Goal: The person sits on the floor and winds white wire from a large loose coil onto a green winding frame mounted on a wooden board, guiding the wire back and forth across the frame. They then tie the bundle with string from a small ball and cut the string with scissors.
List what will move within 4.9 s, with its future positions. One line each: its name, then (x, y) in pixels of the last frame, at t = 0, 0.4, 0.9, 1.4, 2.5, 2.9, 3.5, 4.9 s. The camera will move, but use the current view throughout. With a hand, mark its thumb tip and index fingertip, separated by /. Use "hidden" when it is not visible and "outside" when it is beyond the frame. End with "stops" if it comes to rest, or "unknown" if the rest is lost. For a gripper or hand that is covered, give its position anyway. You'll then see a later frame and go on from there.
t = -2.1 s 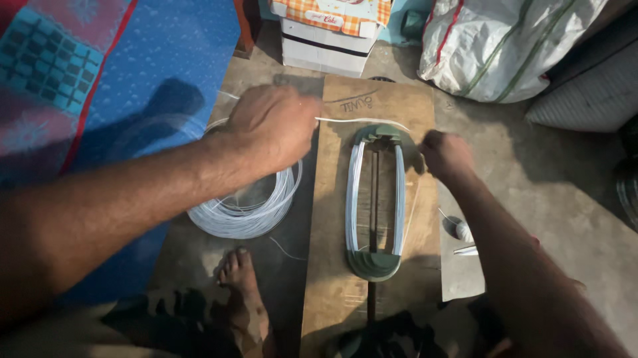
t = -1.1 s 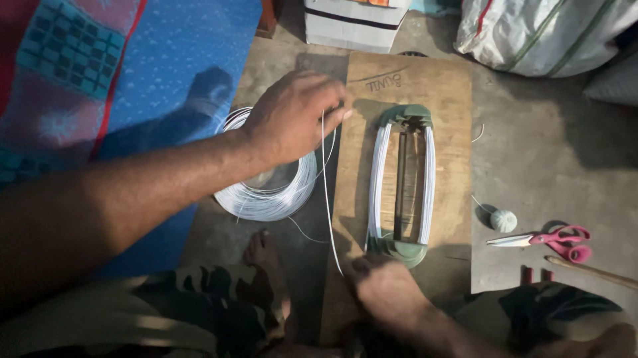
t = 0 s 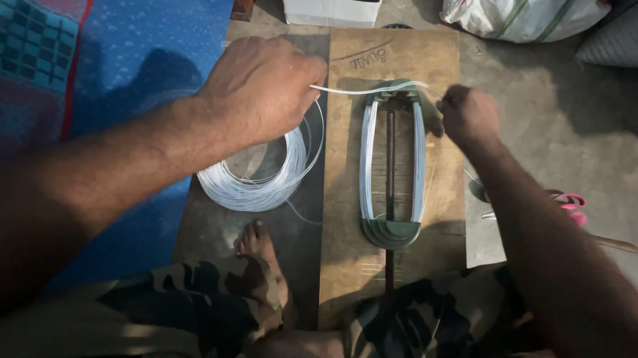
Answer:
white wire strand: (367, 92) (339, 96) (317, 148) (374, 170) (354, 102) (327, 142) (400, 161) (313, 203)
left hand: (310, 96)/(302, 91) (299, 97)/(291, 91) (300, 108)/(307, 103) (341, 107)/(328, 133) (312, 120)/(309, 116) (305, 119)/(313, 113) (344, 140)/(324, 163) (338, 93)/(328, 85)
right hand: (438, 104)/(443, 108) (386, 76)/(395, 73) (361, 179)/(362, 178) (436, 273)/(442, 275) (392, 86)/(399, 79) (360, 155)/(358, 156) (435, 244)/(439, 243) (382, 314)/(386, 312)

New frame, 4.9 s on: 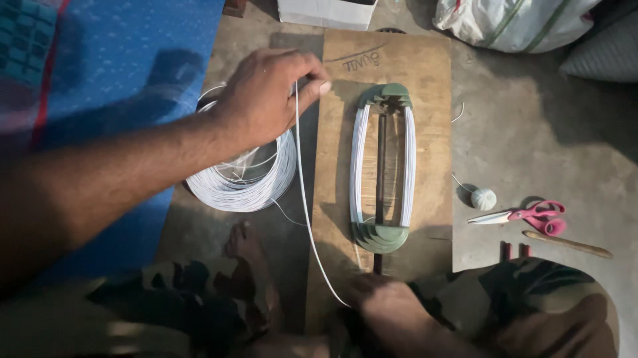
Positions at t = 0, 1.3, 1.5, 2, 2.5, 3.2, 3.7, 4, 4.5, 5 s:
white wire strand: (303, 199) (312, 117) (324, 154) (335, 108) (320, 91) stops
small ball of white string: (483, 199) (483, 199) (483, 199) (483, 199) (483, 199) (494, 190) (507, 179) (457, 193) (483, 169) (469, 150)
left hand: (329, 88)/(320, 80) (285, 149)/(282, 151) (279, 162)/(285, 160) (282, 130)/(288, 123) (364, 159)/(382, 133) (399, 181)/(421, 163) (447, 180)/(442, 181) (409, 192)/(434, 162) (404, 163)/(398, 170) (376, 114)/(374, 123)
right hand: (370, 310)/(374, 308) (349, 112)/(358, 98) (363, 157)/(366, 151) (395, 69)/(403, 65) (399, 136)/(401, 115) (447, 180)/(453, 184) (515, 161)/(494, 151) (469, 172)/(443, 164) (478, 157)/(474, 146) (452, 148)/(470, 136)

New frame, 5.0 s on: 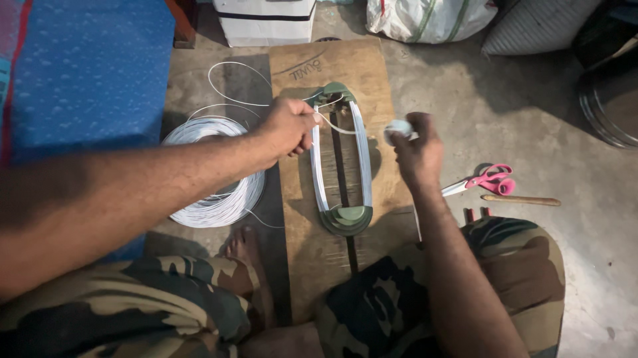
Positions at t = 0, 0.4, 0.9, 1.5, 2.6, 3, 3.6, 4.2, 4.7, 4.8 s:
small ball of white string: (399, 132) (382, 148) (380, 148) (380, 148) (380, 148) (380, 147) (369, 91) (359, 93) stops
pink-handled scissors: (480, 181) (480, 181) (480, 181) (476, 182) (314, 256) stops
left hand: (319, 117)/(319, 125) (322, 126)/(321, 133) (333, 135)/(327, 144) (330, 151)/(334, 146) (342, 135)/(333, 135) (349, 134)/(340, 139) (344, 166)/(340, 172) (353, 178)/(346, 186) (335, 181)/(332, 184) (339, 192)/(335, 191)
right hand: (392, 135)/(406, 122) (381, 139)/(396, 139) (443, 167)/(447, 177) (440, 177)/(440, 180) (359, 251)/(361, 244) (381, 159)/(398, 135) (358, 95)/(361, 71) (355, 204)/(352, 173) (360, 197)/(361, 177) (356, 207)/(356, 171)

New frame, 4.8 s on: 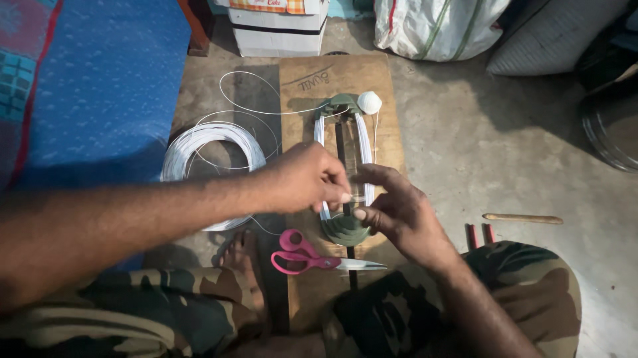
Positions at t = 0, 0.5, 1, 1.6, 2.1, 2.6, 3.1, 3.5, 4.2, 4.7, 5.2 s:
left hand: (345, 197)/(341, 197) (356, 198)/(356, 191) (361, 204)/(360, 192) (358, 198)/(370, 169) (365, 196)/(365, 191) (366, 194)/(368, 195) (362, 195)/(362, 200) (364, 199)/(359, 203) (335, 168)/(333, 172) (351, 185)/(348, 189) (370, 198)/(374, 190)
right hand: (361, 213)/(362, 178) (378, 207)/(374, 206) (363, 221)/(362, 196) (380, 203)/(374, 200) (383, 203)/(381, 199) (379, 205)/(381, 203) (371, 209)/(371, 198) (372, 205)/(372, 194) (400, 183)/(395, 182) (390, 185)/(386, 183) (381, 189)/(385, 181)

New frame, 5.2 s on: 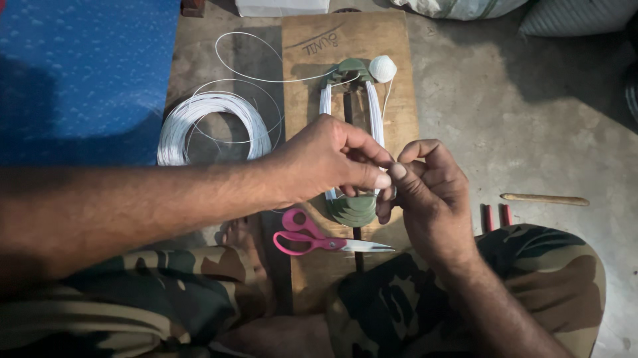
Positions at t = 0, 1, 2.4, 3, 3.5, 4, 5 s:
small ball of white string: (383, 69) (383, 69) (412, 105) (448, 121) (441, 135) (446, 129) (459, 110)
left hand: (386, 178)/(390, 168) (366, 142)/(362, 145) outside/(239, 0) (339, 63)/(333, 76) (273, 10)/(268, 19) (364, 122)/(358, 116) (381, 174)/(365, 170)
right hand: (398, 168)/(403, 159) (396, 175)/(390, 175) (423, 115)/(427, 100) (442, 128)/(450, 108) (446, 136)/(450, 135) (419, 102)/(415, 77) (402, 177)/(400, 180)

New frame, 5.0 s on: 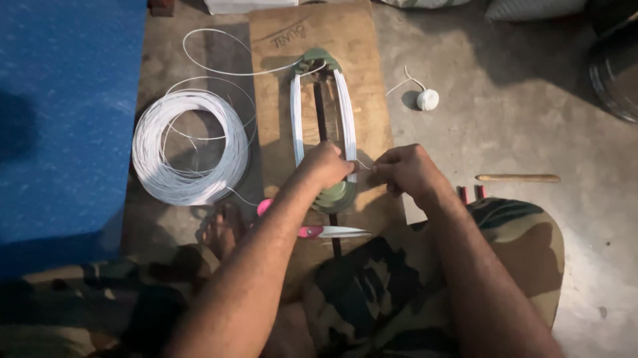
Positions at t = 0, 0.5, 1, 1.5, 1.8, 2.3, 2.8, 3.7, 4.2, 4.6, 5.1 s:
left hand: (357, 169)/(342, 167) (351, 169)/(344, 167) (352, 168)/(345, 173) (355, 164)/(347, 171) (344, 152)/(344, 160) (336, 170)/(341, 169) (339, 176)/(343, 161) (334, 159)/(342, 160) (359, 157)/(361, 149) (353, 143)/(353, 144) (353, 140)/(350, 134)
right hand: (377, 170)/(375, 174) (375, 182)/(376, 184) (373, 186)/(371, 184) (371, 180)/(372, 181) (370, 173)/(369, 177) (360, 173)/(362, 177) (362, 165)/(365, 167) (361, 164)/(363, 162) (377, 147)/(374, 146) (369, 143)/(367, 141) (359, 153)/(357, 154)

